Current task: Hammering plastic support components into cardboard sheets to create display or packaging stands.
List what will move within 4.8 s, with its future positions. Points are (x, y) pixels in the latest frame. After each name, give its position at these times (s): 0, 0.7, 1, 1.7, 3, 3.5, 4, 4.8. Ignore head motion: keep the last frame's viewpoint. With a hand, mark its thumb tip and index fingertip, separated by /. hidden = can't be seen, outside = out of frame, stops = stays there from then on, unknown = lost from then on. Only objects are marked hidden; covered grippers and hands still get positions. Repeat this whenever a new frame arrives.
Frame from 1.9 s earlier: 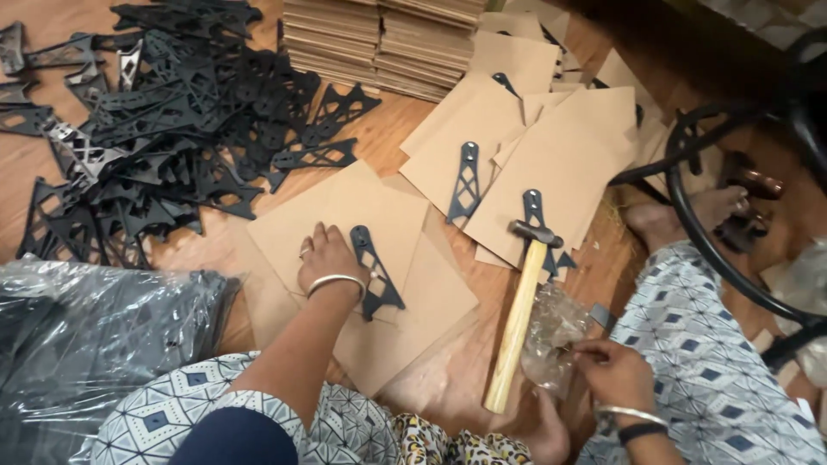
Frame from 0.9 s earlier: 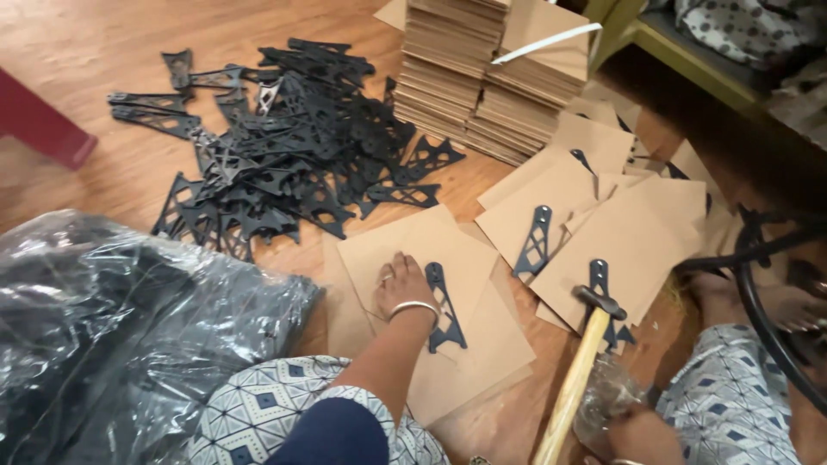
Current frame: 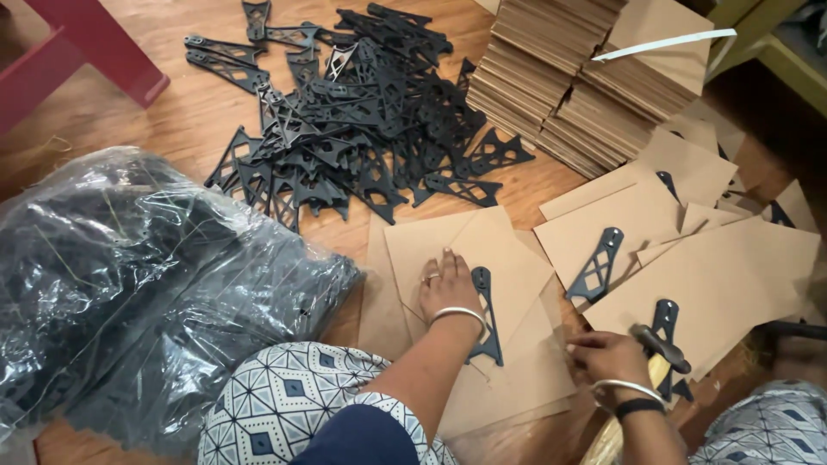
wooden-handled hammer: (636, 394) (636, 394) (636, 394) (636, 394) (627, 415) (550, 342) (540, 313) (557, 306)
left hand: (466, 285)/(455, 253) (465, 276)/(454, 250) (466, 276)/(456, 250) (464, 277)/(456, 251) (475, 314)/(453, 260) (473, 324)/(448, 260) (464, 312)/(447, 260) (472, 324)/(447, 261)
right hand: (572, 347)/(570, 343) (527, 291)/(527, 290) (493, 264)/(489, 264) (478, 266)/(478, 263) (564, 440)/(590, 435) (540, 381)/(552, 370) (524, 368)/(538, 353) (529, 344)/(533, 345)

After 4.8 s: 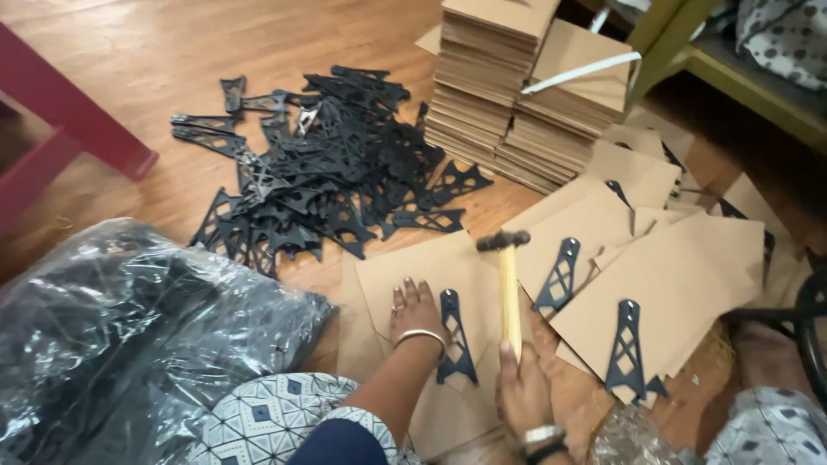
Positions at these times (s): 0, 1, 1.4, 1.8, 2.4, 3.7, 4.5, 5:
wooden-handled hammer: (510, 304) (514, 318) (514, 318) (514, 318) (514, 318) (520, 351) (501, 355) (493, 357)
left hand: (450, 335)/(420, 279) (450, 328)/(421, 276) (446, 321)/(423, 276) (438, 307)/(423, 277) (439, 308)/(422, 276) (455, 360)/(425, 284) (452, 360)/(424, 281) (448, 360)/(422, 283)
right hand: (503, 346)/(510, 347) (543, 340)/(545, 343) (469, 303)/(464, 302) (462, 302)/(460, 303) (472, 297)/(480, 312) (528, 406)/(537, 383) unknown

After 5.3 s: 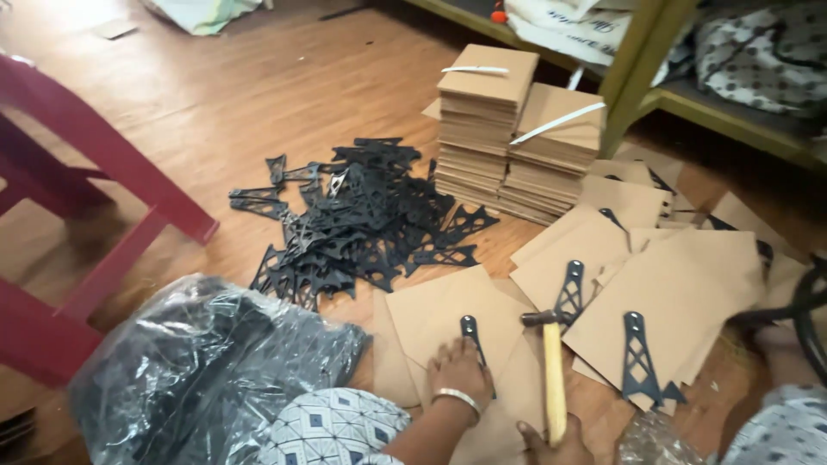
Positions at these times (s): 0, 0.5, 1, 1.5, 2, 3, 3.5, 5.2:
wooden-handled hammer: (553, 377) (546, 372) (555, 387) (532, 386) (519, 377) (514, 376) (575, 444) hidden
square cardboard sheet: (465, 331) (462, 304) (462, 343) (461, 347) (459, 350) (461, 349) (468, 345) (683, 272)
black plastic support bracket: (473, 344) (463, 315) hidden hidden hidden hidden hidden (679, 292)
left hand: (486, 374)/(460, 337) (469, 349)/(464, 326) (426, 331)/(422, 322) (458, 401)/(429, 334) (460, 403)/(431, 335) (456, 402)/(430, 336) (453, 380)/(423, 360) (471, 360)/(459, 354)
right hand: (523, 426)/(552, 419) (520, 424)/(552, 422) (534, 430)/(558, 431) (548, 448)/(555, 437) (530, 443)/(542, 432) (513, 444)/(524, 429) outside/(573, 456) (545, 291)/(547, 275)

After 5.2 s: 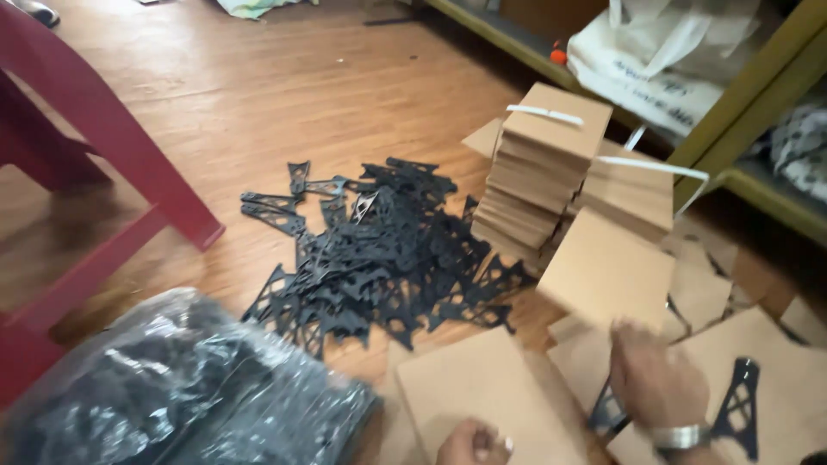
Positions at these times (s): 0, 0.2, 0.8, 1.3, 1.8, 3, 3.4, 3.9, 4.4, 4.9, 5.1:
square cardboard sheet: (607, 274) (520, 399) (502, 401) (507, 400) (503, 403) stops
left hand: (498, 442)/(483, 430) (480, 453)/(452, 427) outside/(445, 424) outside/(447, 438) outside/(446, 433) outside/(454, 441) stops
right hand: (595, 374)/(597, 354) outside/(527, 462) outside outside outside outside outside outside outside outside outside

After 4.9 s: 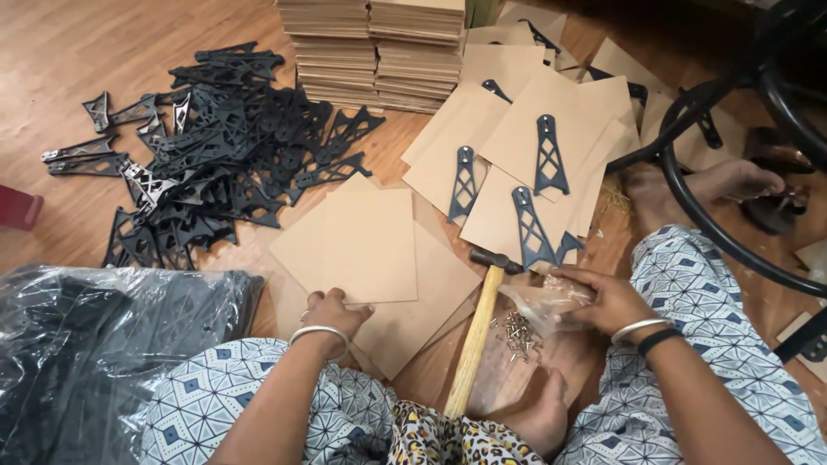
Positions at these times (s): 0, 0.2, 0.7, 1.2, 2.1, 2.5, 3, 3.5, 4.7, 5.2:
small clear bag of rivets: (545, 304) (546, 304) (556, 297) (564, 294) (617, 245) (624, 246) (615, 244) stops
right hand: (564, 321)/(554, 273) (565, 329)/(554, 271) (579, 309)/(562, 267) (584, 308)/(569, 270) (644, 244)/(616, 233) (640, 259)/(635, 253) (571, 306)/(567, 300) (559, 308)/(550, 297) (337, 182)/(332, 172) (337, 174)/(340, 165)

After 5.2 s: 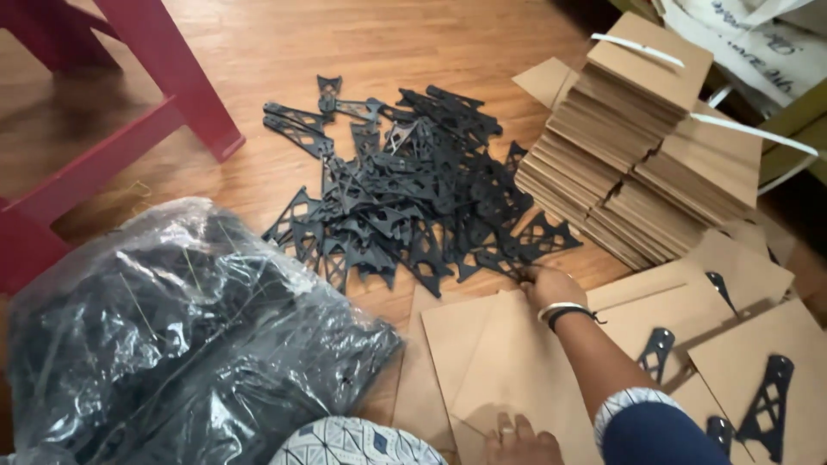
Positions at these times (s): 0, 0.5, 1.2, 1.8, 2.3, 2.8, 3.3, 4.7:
square cardboard sheet: hidden hidden (548, 404) (534, 384) (539, 384) (535, 387) (535, 389) (541, 393)
black plastic support bracket: (504, 265) (512, 270) (604, 452) (541, 425) (526, 423) (527, 421) (530, 424) (531, 427)
right hand: (520, 282)/(524, 271) (526, 290)/(535, 282) outside (561, 454)/(566, 446) (539, 453)/(541, 450) stops

